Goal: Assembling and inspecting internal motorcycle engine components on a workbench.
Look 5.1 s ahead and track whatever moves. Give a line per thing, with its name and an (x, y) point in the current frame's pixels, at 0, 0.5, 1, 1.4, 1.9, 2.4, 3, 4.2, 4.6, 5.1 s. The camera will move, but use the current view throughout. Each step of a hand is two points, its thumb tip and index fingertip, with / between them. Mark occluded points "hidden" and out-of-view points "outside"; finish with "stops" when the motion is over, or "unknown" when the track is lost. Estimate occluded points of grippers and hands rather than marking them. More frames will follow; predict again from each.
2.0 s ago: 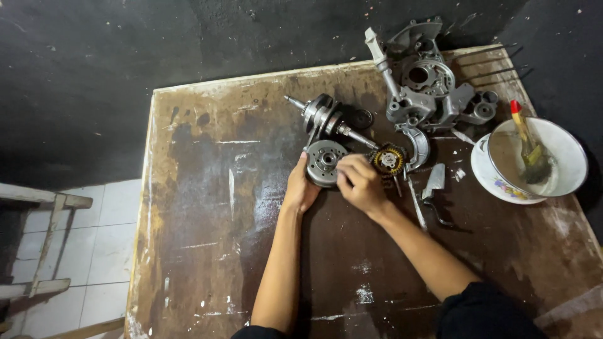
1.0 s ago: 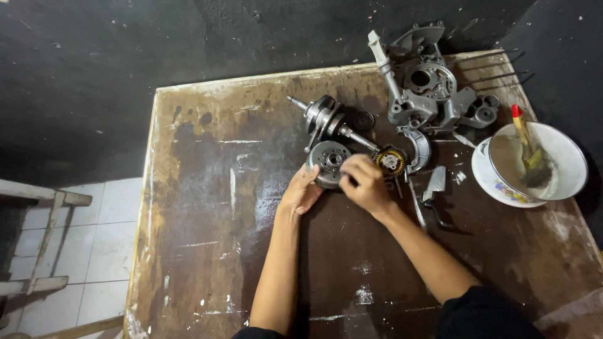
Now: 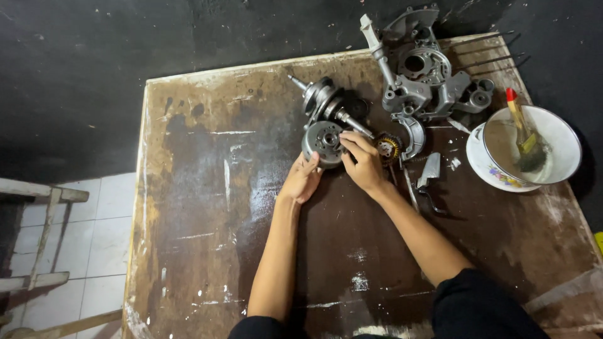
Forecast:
left hand: (316, 152)/(323, 141) (312, 146)/(318, 139) (307, 144)/(319, 141) (304, 145)/(317, 141) (298, 145)/(317, 143) (295, 143)/(313, 141) (302, 146)/(317, 140) (293, 144)/(313, 137) stops
right hand: (345, 150)/(341, 138) (336, 162)/(333, 145) (333, 163)/(332, 150) (339, 152)/(334, 146) (340, 155)/(336, 152) (337, 157)/(334, 153) (343, 154)/(341, 150) (335, 163)/(333, 147) (327, 174)/(324, 162) (330, 172)/(325, 158)

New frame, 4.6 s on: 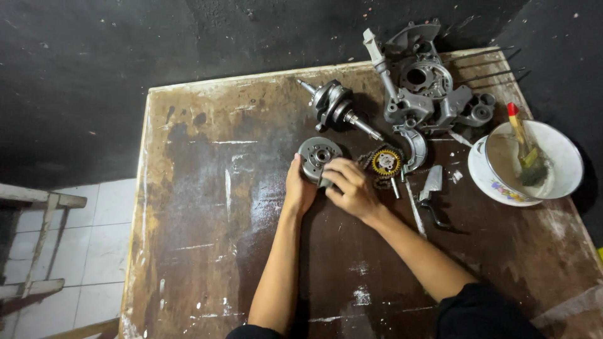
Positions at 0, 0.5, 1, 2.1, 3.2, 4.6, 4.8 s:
right hand: (328, 185)/(325, 174) (331, 184)/(327, 169) (334, 178)/(328, 164) (329, 177)/(330, 159) (325, 183)/(332, 160) (334, 173)/(329, 163) (332, 179)/(326, 167)

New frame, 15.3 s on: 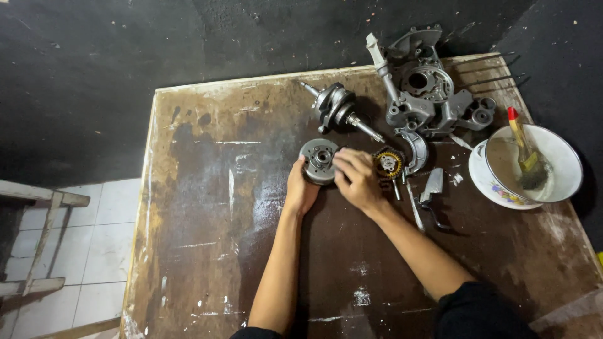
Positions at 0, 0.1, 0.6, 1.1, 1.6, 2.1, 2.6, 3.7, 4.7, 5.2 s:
right hand: (336, 168)/(335, 161) (334, 179)/(329, 168) (332, 182)/(326, 171) (336, 176)/(329, 165) (338, 170)/(334, 160) (339, 166)/(335, 156) (341, 165)/(337, 154) (341, 167)/(336, 156) (334, 179)/(331, 166) (333, 180)/(330, 169)

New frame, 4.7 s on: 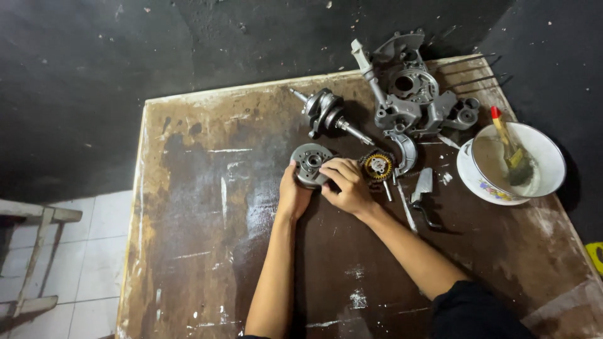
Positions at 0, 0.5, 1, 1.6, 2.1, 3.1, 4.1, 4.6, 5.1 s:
right hand: (325, 183)/(322, 171) (325, 184)/(321, 173) (325, 182)/(321, 175) (325, 180)/(320, 174) (329, 179)/(322, 170) (333, 169)/(328, 159) (330, 173)/(324, 164) stops

